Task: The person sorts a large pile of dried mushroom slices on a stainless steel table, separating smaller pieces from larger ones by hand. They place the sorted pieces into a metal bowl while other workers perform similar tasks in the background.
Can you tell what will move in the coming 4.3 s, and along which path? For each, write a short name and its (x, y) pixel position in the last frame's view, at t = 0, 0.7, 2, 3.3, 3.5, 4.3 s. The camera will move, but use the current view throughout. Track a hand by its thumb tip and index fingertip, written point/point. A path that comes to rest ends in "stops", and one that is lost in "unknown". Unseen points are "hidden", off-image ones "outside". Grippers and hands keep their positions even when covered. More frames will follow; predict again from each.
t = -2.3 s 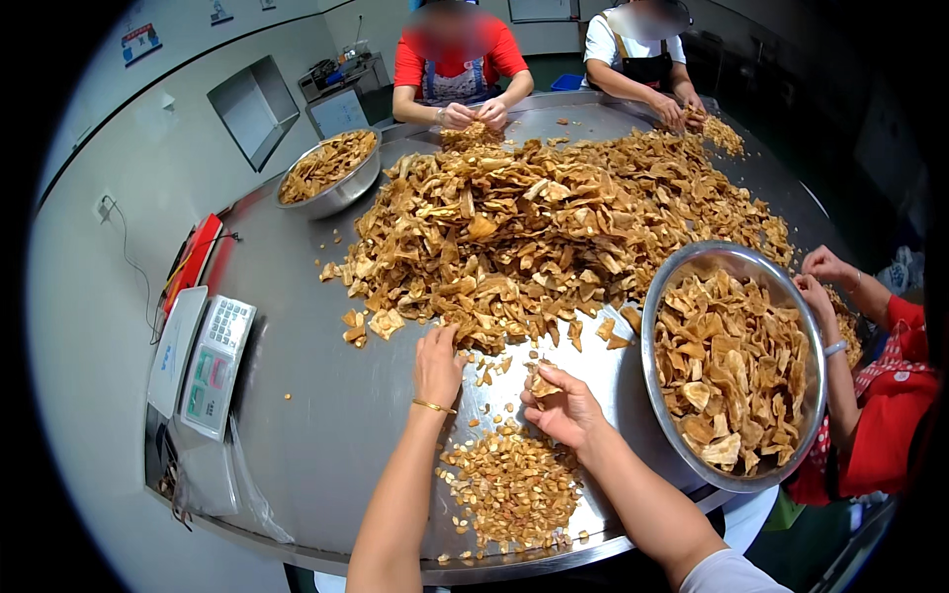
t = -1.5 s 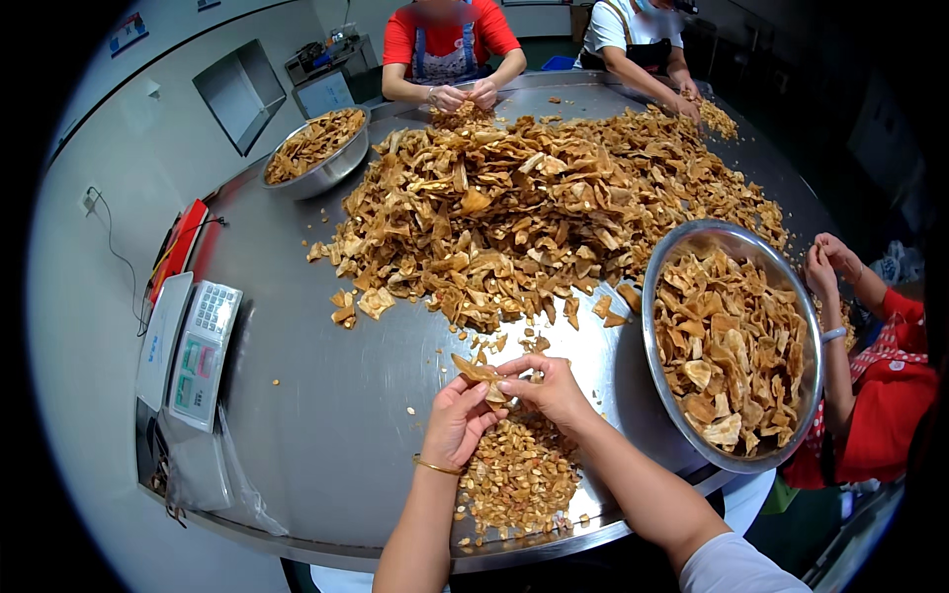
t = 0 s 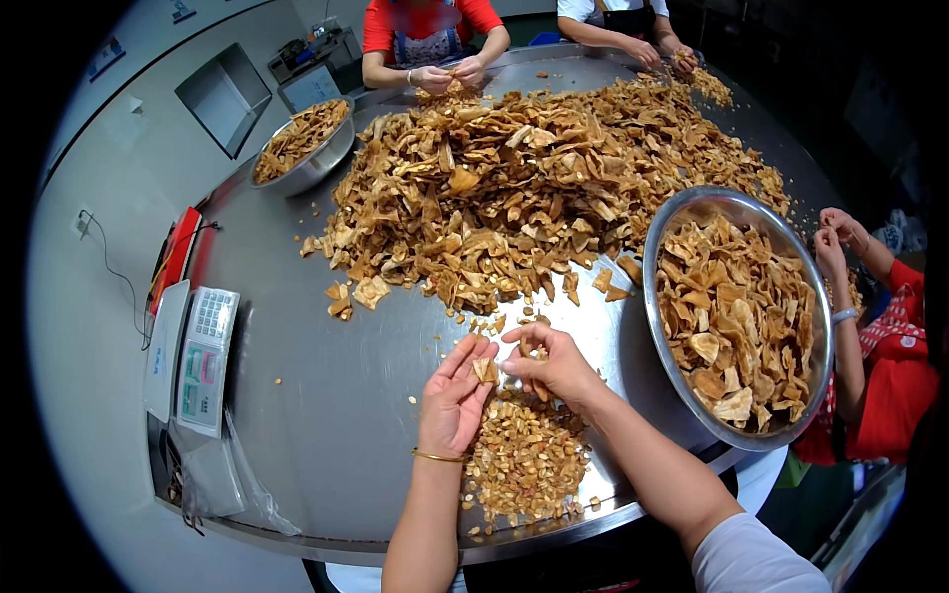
small dried mushroom piece: hidden hidden hidden (505, 359) (511, 371) (522, 349)
left hand: (473, 370)/(476, 340) (471, 368)/(477, 361) (477, 366)/(481, 358) (500, 376)/(492, 365) (509, 386)/(501, 376) (513, 373)/(509, 366)
right hand: (511, 360)/(509, 342) (495, 383)/(482, 360) (509, 350)/(505, 348) (551, 350)/(553, 342) (525, 361)/(524, 358) (533, 337)/(529, 344)

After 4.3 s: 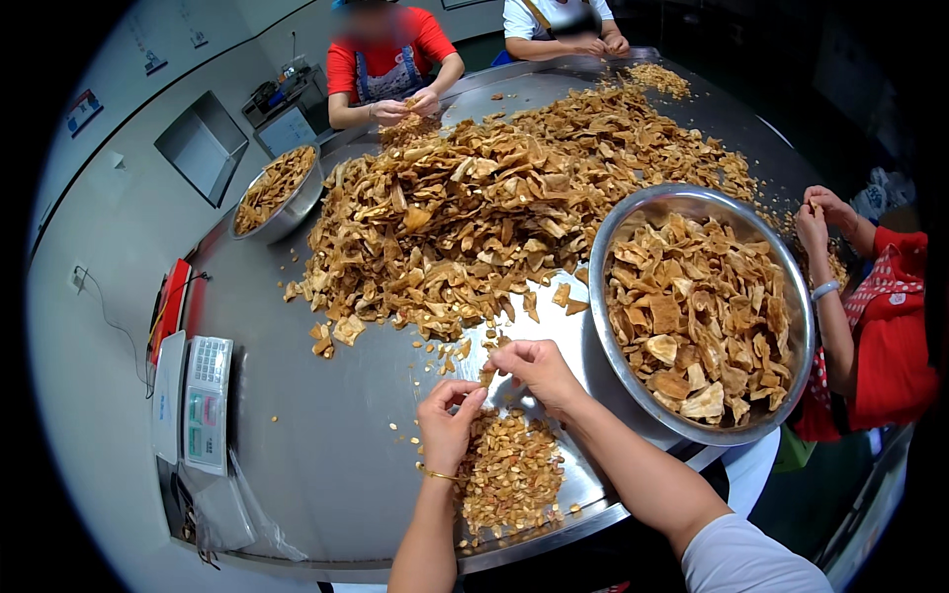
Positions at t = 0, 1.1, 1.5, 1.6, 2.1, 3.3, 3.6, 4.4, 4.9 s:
small dried mushroom piece: (488, 369) (472, 386) (477, 393) (475, 395) (475, 395) (452, 410) hidden hidden hidden
triangular dried mushroom piece: (575, 307) (575, 307) (575, 307) (575, 307) (575, 307) (545, 322) (470, 390) hidden hidden
flat golden mushroom slice: (562, 295) (562, 295) (562, 295) (562, 295) (562, 295) (562, 295) (562, 295) (548, 315) (476, 405)
left hand: (482, 392)/(478, 386) (470, 397)/(465, 396) (477, 401)/(463, 399) (478, 402)/(462, 404) (472, 404)/(464, 393) (442, 392)/(455, 388) (457, 388)/(473, 389) (450, 393)/(454, 383) (466, 397)/(466, 394)
right hand: (495, 357)/(494, 363) (479, 382)/(482, 381) (483, 385)/(481, 390) (481, 389)/(478, 395) (482, 381)/(479, 389) (556, 329)/(547, 303) (490, 390)/(481, 363) (553, 323)/(551, 308) (480, 390)/(472, 379)

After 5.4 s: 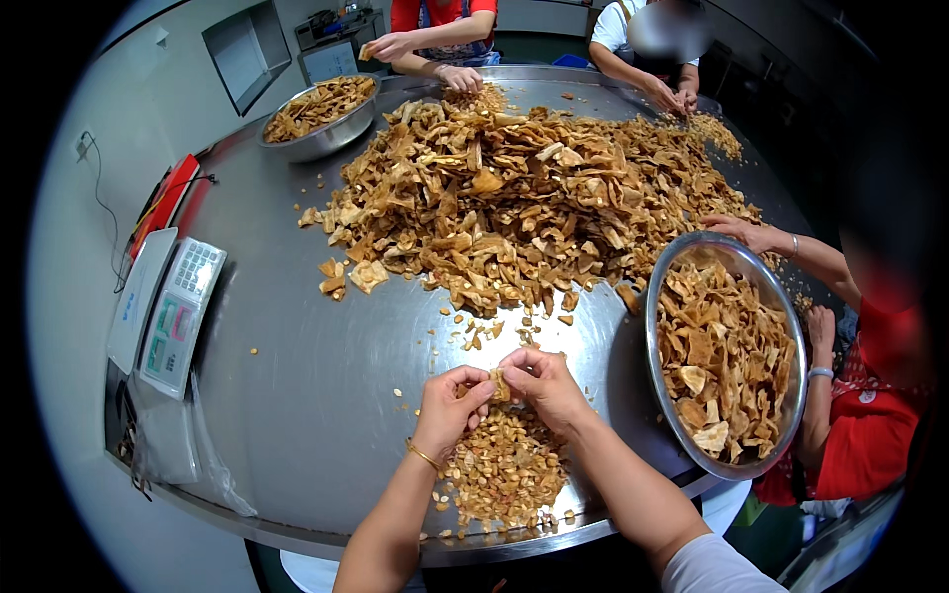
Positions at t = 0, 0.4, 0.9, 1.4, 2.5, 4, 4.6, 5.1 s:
flat golden mushroom slice: (500, 387) (498, 386) (482, 368) (505, 380) (490, 367) (428, 365) (411, 375) (453, 396)
left hand: (493, 385)/(491, 382) (492, 384)/(489, 387) (474, 373)/(478, 376) (484, 380)/(482, 380) (475, 376)/(480, 381) (408, 354)/(424, 361) (407, 356)/(416, 342) (464, 366)/(463, 351)
right hand: (503, 370)/(502, 370) (499, 370)/(495, 370) (486, 380)/(494, 365) (501, 361)/(505, 373) (491, 377)/(494, 372) (504, 394)/(502, 389) (505, 405)/(513, 392) (561, 282)/(562, 276)

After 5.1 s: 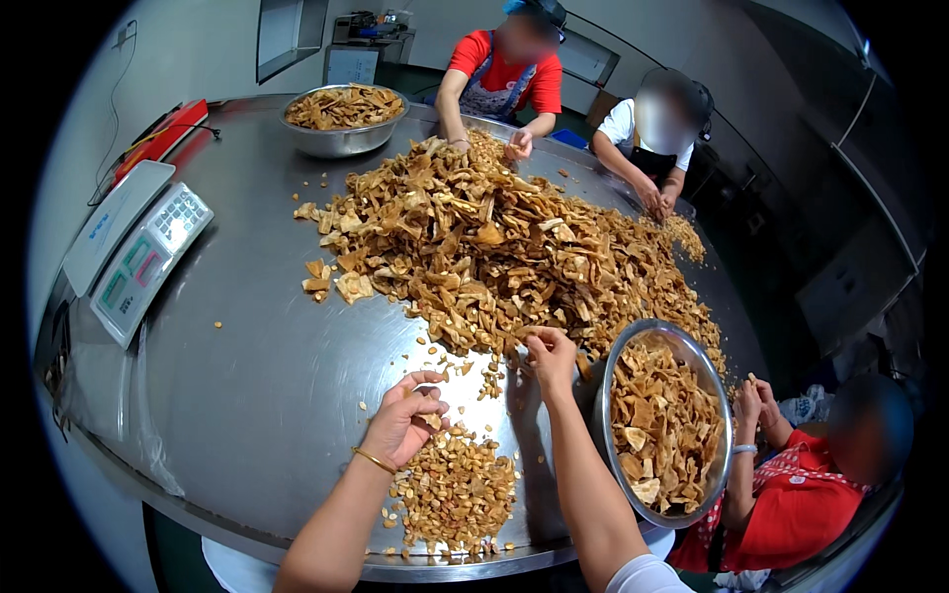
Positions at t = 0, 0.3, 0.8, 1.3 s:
small dried mushroom piece: (523, 350) (483, 393) (460, 404) hidden
left hand: (434, 394)/(433, 380) (451, 400)/(451, 400) (456, 413)/(452, 404) (429, 390)/(434, 399)
right hand: (523, 339)/(524, 333) (481, 398)/(489, 381) (472, 402)/(479, 374) (531, 357)/(538, 341)

